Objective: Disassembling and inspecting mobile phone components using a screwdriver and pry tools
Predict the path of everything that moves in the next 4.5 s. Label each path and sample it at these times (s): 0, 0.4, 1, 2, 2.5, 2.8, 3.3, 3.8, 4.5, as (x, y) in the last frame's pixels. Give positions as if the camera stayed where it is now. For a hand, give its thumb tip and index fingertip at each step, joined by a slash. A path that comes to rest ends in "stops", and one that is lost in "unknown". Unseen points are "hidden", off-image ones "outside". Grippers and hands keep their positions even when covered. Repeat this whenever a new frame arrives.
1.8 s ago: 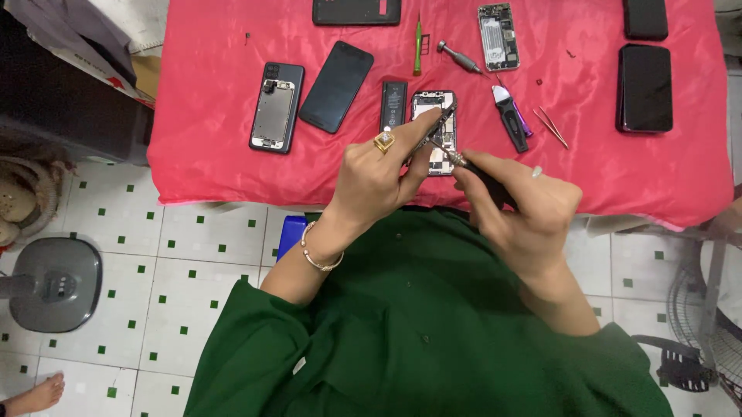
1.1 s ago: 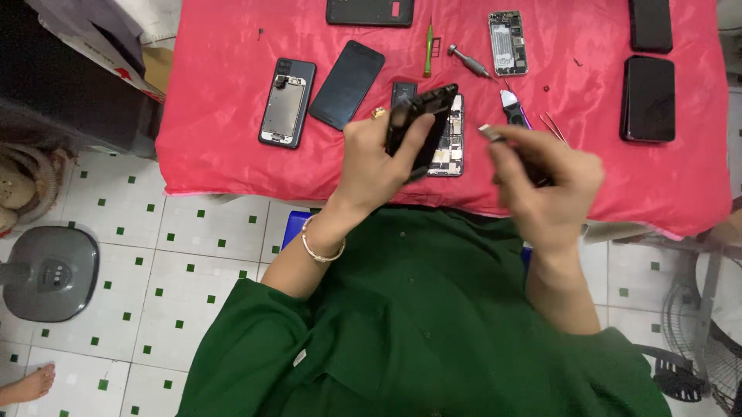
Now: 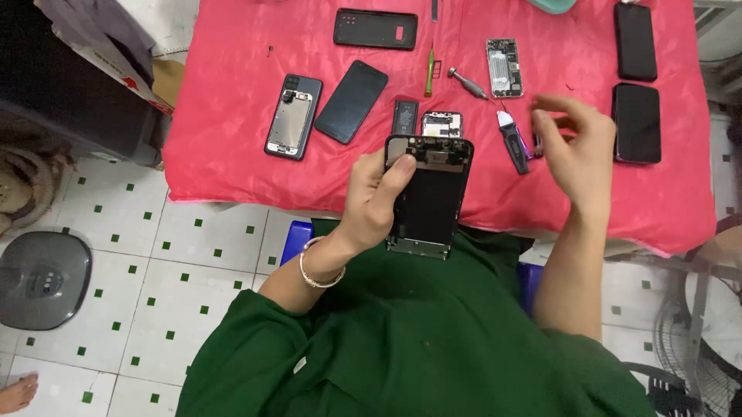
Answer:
detached phone screen assembly: (427, 197) (440, 201) (451, 203) (485, 154) (484, 160) (486, 155) (485, 155) (486, 155) (481, 148)
left hand: (410, 156)/(394, 186) (426, 161)/(427, 189) (456, 193)/(455, 133) (436, 208)/(448, 133) (433, 210)/(447, 137) (434, 210)/(445, 133) (438, 224)/(441, 131) (439, 227)/(444, 133) (433, 221)/(436, 130)
right hand: (538, 112)/(531, 101) (489, 182)/(483, 167) (498, 161)/(492, 164) (513, 165)/(505, 165) (515, 170)/(501, 175) (499, 178)/(491, 178) (506, 174)/(504, 185) (512, 174)/(508, 182) (510, 168)/(502, 177)

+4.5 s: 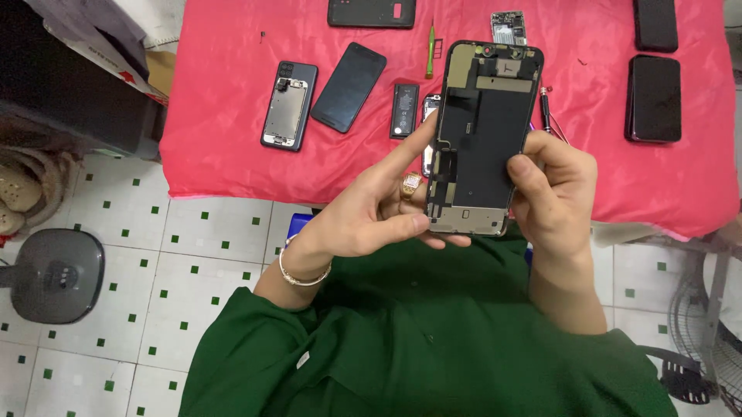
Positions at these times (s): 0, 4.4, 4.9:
detached phone screen assembly: (483, 138) (379, 138) (379, 138)
right hand: (515, 157)/(507, 167) (700, 334)/(673, 320) (710, 385)/(737, 368)

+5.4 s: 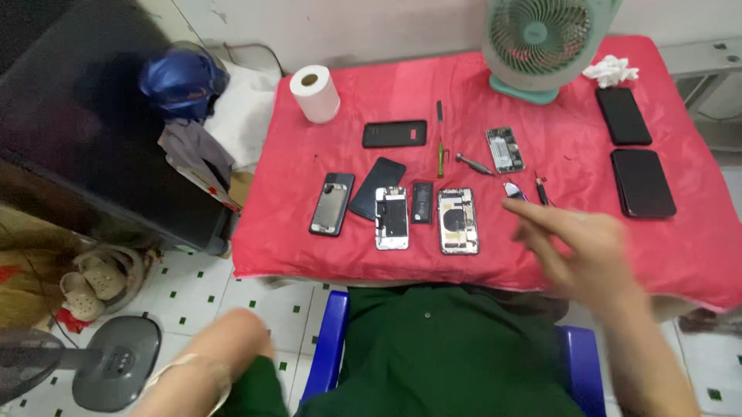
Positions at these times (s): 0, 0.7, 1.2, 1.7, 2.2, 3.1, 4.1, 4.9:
detached phone screen assembly: (392, 218) (396, 212) (401, 199) (401, 203) (403, 205) (404, 206) (402, 213) (383, 219)
black-handled pry blade: (515, 192) (515, 192) (515, 192) (515, 192) (515, 192) (507, 202) (448, 229) (432, 239)
left hand: (168, 238)/(187, 239) (405, 226)/(375, 189) (410, 209)/(403, 189) (383, 193)/(409, 190) (381, 194)/(414, 194) (383, 195)/(415, 197) (363, 204)/(435, 203) (355, 223)/(415, 206)
right hand: (523, 227)/(509, 204) (453, 228)/(479, 204) (469, 217)/(473, 213) (480, 219)/(475, 215) (549, 199)/(549, 196) (515, 213)/(521, 204) (483, 256)/(494, 228) (470, 273)/(480, 248)

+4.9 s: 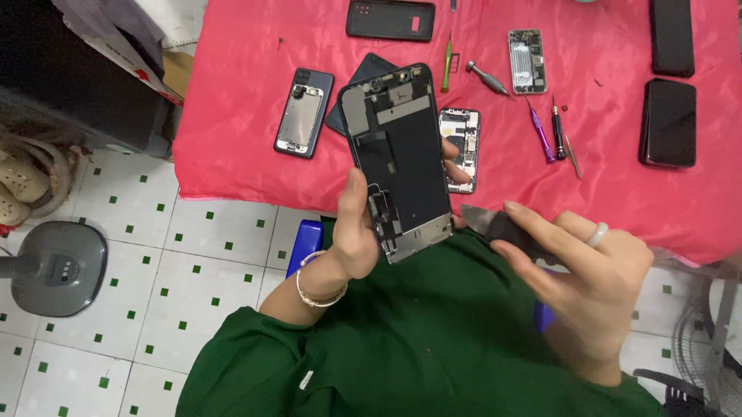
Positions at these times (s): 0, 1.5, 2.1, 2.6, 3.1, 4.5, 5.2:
detached phone screen assembly: (398, 162) (403, 154) (405, 154) (424, 161) (422, 166) (392, 107) (388, 105)
black-handled pry blade: (508, 231) (475, 265) (473, 260) (490, 232) (531, 137) (515, 158) (515, 158)
left hand: (355, 168)/(444, 144) (354, 153)/(450, 140) (355, 150)/(456, 145) (372, 155)/(471, 152) (370, 158)/(469, 155) (381, 99)/(417, 94) (381, 97)/(421, 90)
right hand: (496, 236)/(516, 207) (474, 271)/(474, 242) (472, 272)/(473, 238) (492, 251)/(490, 217) (522, 148)/(537, 143) (559, 138)/(566, 131) (593, 134)/(592, 140)

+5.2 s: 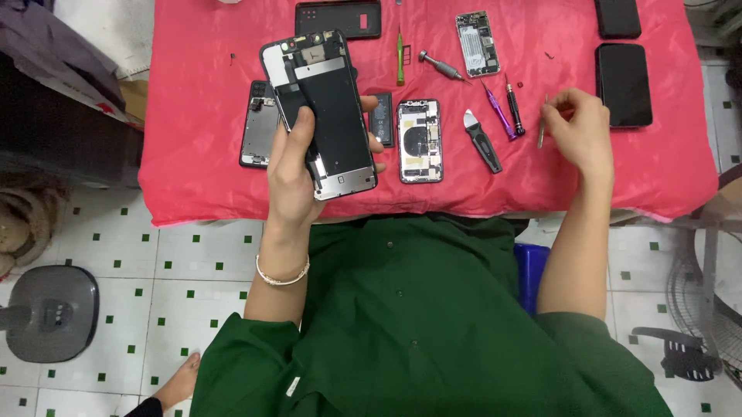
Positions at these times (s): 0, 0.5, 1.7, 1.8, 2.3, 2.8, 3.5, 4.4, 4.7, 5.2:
detached phone screen assembly: (321, 115) (321, 116) (338, 119) (313, 137) (355, 160) (302, 151) (292, 140) (302, 140) (300, 139) (324, 145)
metal tweezers: (543, 123) hidden hidden hidden hidden hidden (517, 127) stops
left hand: (308, 108)/(354, 95) (306, 108)/(354, 96) (274, 117)/(331, 88) (267, 132)/(340, 136) (301, 166)/(335, 139) (258, 144)/(323, 123) (250, 136)/(308, 112) (262, 134)/(322, 115) (265, 135)/(317, 112) (329, 139)/(294, 111)
right hand: (548, 110)/(549, 116) (533, 110)/(545, 91) (512, 95)/(511, 97) (515, 94)/(515, 97) (529, 97)/(523, 96) (530, 99)/(520, 96) (525, 96)/(518, 91) (516, 100)/(510, 100) (511, 96)/(511, 81) (392, 173)/(432, 115)

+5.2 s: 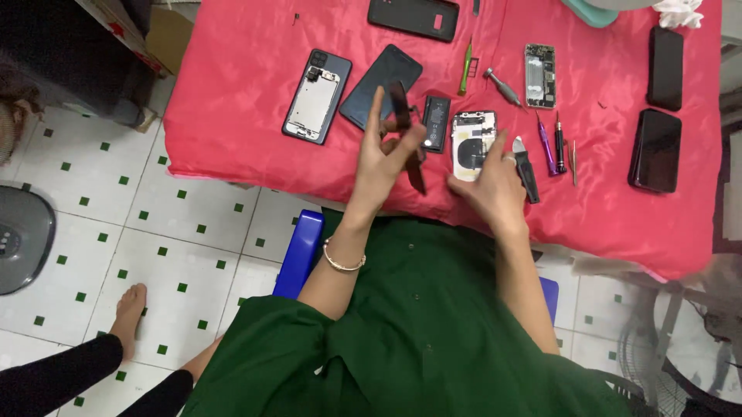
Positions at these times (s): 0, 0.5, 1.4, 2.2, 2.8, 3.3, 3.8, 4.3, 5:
detached phone screen assembly: (407, 136) (411, 134) (368, 148) (372, 153) (389, 154) (399, 160) (400, 158) (401, 157) (388, 156)
open phone chassis with round charging coil: (472, 146) (533, 112) (451, 22) (507, 51) (532, 68) (529, 74) (533, 79) (524, 46) (523, 43)
left hand: (422, 132)/(379, 92) (411, 122)/(392, 93) (362, 117)/(412, 107) (385, 128)/(420, 107) (404, 136)/(400, 160) (410, 147)/(412, 162) (416, 151)/(414, 165) (410, 145)/(408, 163) (340, 130)/(412, 119)
right hand: (452, 179)/(507, 133) (555, 117)/(519, 95) (448, 44)/outside (576, 43)/(466, 31) (589, 57)/(484, 59) (580, 60)/(479, 71) (564, 73)/(485, 70) (568, 40)/(493, 18) (560, 32)/(480, 8)

